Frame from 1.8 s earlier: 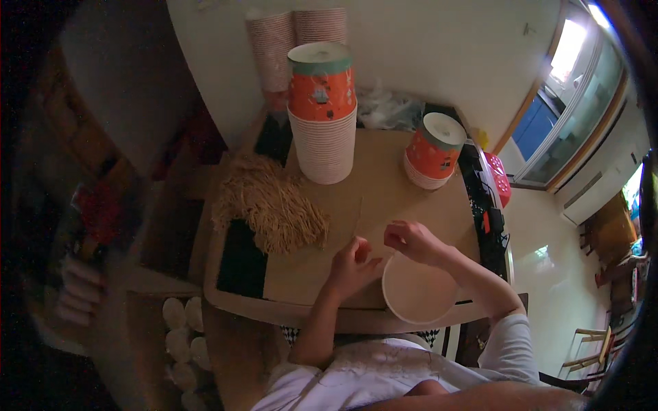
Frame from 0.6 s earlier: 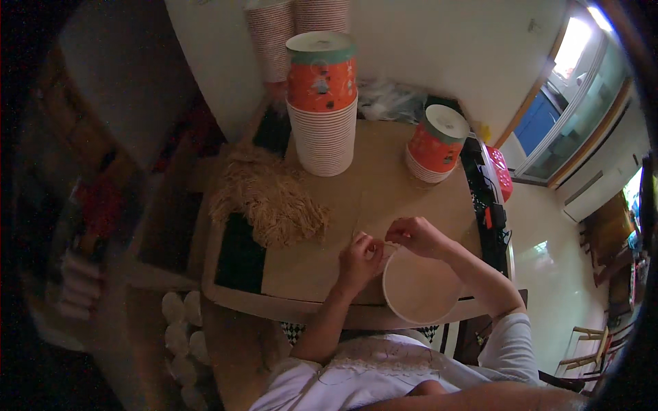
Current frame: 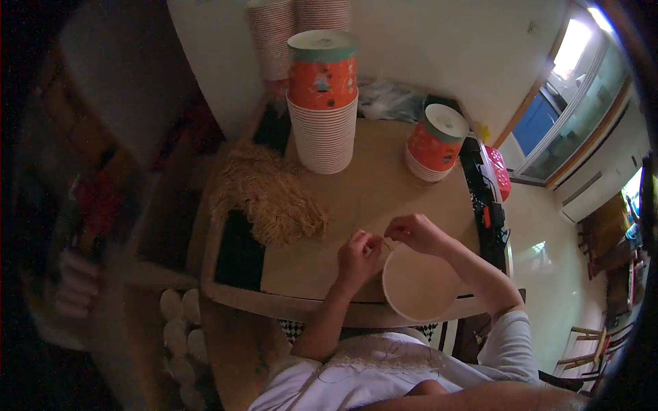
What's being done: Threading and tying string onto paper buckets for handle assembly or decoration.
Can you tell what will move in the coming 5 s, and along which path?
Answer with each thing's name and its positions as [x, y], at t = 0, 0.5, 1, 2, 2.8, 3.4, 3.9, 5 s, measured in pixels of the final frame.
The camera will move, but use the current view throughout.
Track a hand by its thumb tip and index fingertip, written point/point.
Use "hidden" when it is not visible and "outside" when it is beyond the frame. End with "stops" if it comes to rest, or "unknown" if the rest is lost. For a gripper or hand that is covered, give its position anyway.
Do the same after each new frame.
orange paper bucket with white interior: [419, 285] [419, 282] [414, 283] [424, 266] stops
piece of tan string: [370, 240] [370, 230] [372, 237] [368, 226] [365, 236] [376, 240] stops
left hand: [382, 246]/[379, 244] [379, 242]/[376, 234] [388, 242]/[388, 244] [372, 233]/[366, 231] [382, 253]/[383, 247] [390, 249]/[391, 244] [381, 240]/[381, 242] [377, 245]/[377, 242]

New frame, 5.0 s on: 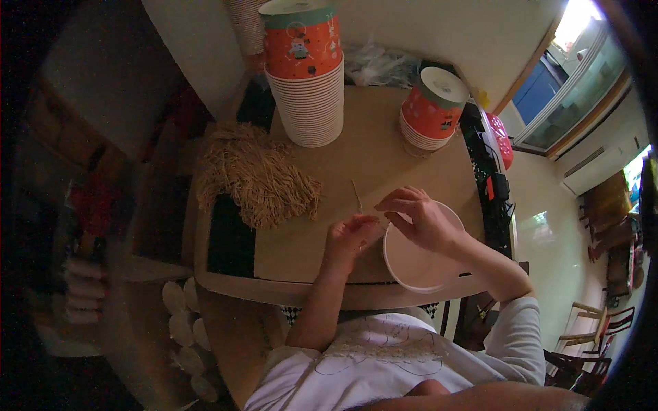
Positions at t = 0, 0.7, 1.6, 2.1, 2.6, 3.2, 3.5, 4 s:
right hand: [391, 218]/[382, 211] [385, 220]/[384, 217] [381, 226]/[381, 218] stops

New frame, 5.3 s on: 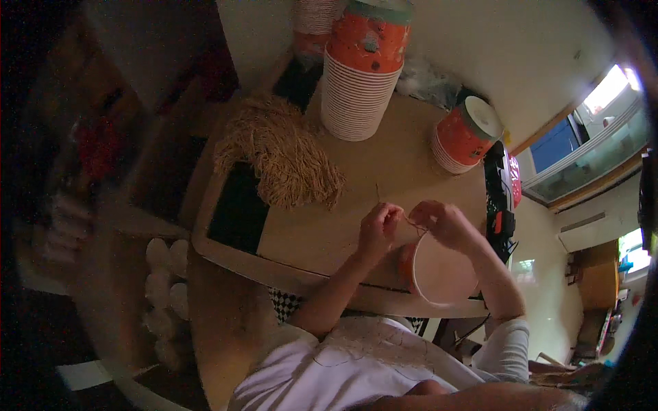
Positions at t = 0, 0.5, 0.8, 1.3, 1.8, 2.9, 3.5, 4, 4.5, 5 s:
orange paper bucket with white interior: [440, 268] [418, 273] [418, 273] [418, 276] [422, 275] [414, 277] [414, 277] [414, 274] [416, 270] [421, 241]
piece of tan string: [402, 216] [413, 205] [413, 199] [416, 204] [408, 211] [416, 225] [413, 225] [410, 224] [412, 220] [393, 206]
left hand: [397, 213]/[397, 212] [408, 199]/[409, 197] [412, 198]/[412, 197] [414, 207]/[414, 205] [402, 207]/[399, 207] [417, 224]/[411, 224] [412, 223]/[406, 223] [406, 222]/[399, 221] [409, 217]/[404, 215] [401, 229]/[400, 227]
right hand: [422, 219]/[421, 217] [429, 225]/[426, 223] [422, 199]/[415, 208] [424, 207]/[421, 214] [427, 226]/[427, 233] [420, 234]/[423, 223] [421, 235]/[426, 229] [423, 236]/[423, 229] [430, 237]/[430, 231] [451, 229]/[455, 225]

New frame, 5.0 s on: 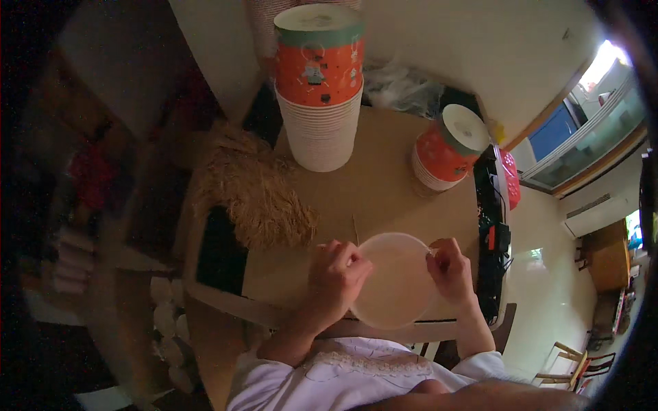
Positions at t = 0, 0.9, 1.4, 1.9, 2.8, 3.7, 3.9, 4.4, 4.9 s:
orange paper bucket with white interior: [393, 279] [393, 294] [398, 294] [377, 280] [391, 269] [413, 279] [416, 278] [418, 277] [415, 302]
piece of tan string: [360, 245] [398, 314] [435, 304] [450, 292] [425, 302] [445, 294] [448, 293] [451, 290] [458, 290]
left hand: [369, 271]/[366, 270] [402, 331]/[403, 330] [375, 312]/[369, 304] [370, 302]/[372, 302] [385, 307]/[387, 307] [409, 294]/[411, 289] [415, 291]/[424, 280] [417, 288]/[429, 273] [406, 282]/[412, 276]
right hand: [429, 260]/[433, 255] [404, 309]/[398, 311] [473, 300]/[470, 301] [447, 300]/[450, 303] [423, 304]/[430, 305] [443, 297]/[452, 302] [448, 293]/[457, 298] [450, 292]/[456, 297] [458, 293]/[461, 295]

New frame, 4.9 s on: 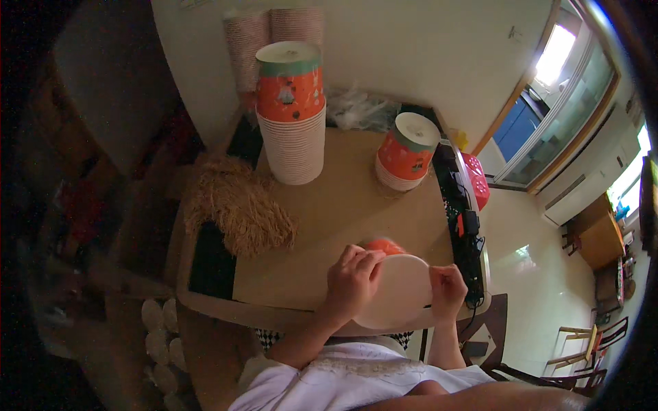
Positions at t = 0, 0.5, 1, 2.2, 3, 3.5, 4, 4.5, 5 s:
orange paper bucket with white interior: [391, 284] [379, 292] [380, 273] [386, 280] [387, 281] [390, 280] stops
piece of tan string: [430, 269] [421, 276] [382, 281] [376, 257] stops
left hand: [378, 265]/[381, 256] [354, 265]/[356, 257] [367, 274]/[365, 252] [357, 259]/[357, 246] [366, 249]/[366, 246] [361, 249]/[372, 240] stops
right hand: [431, 273]/[434, 273] [425, 272]/[427, 270] [385, 285]/[388, 281] [389, 253]/[389, 255] [383, 255]/[385, 259] [381, 251]/[376, 253] stops

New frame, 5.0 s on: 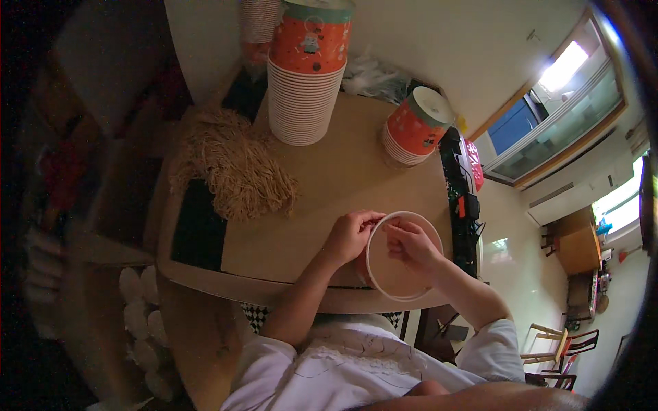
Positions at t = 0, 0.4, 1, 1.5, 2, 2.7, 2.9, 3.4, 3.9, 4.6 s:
orange paper bucket with white interior: [401, 256] [403, 255] [406, 256] [407, 257] [404, 257] [404, 259] [404, 259] [405, 256] [398, 253] [386, 270]
piece of tan string: [385, 227] [383, 225] [382, 228] [382, 229] [379, 223] [379, 214] [379, 214] [383, 218] [378, 207] [382, 219]
left hand: [372, 224]/[382, 216] [373, 226]/[381, 216] [375, 228]/[376, 224] [373, 226]/[378, 217] [377, 217]/[377, 219] [379, 216]/[377, 215] [381, 216]/[376, 213] [381, 222]/[371, 219] [374, 197]/[367, 201] [383, 220]/[382, 222]
right hand: [389, 225]/[386, 229] [388, 224]/[387, 229] [387, 230]/[383, 235] [390, 231]/[385, 234] [406, 265]/[399, 244] [386, 219]/[385, 217] [385, 220]/[384, 217] [390, 213]/[390, 213] [386, 207]/[387, 206] [386, 215]/[386, 215]

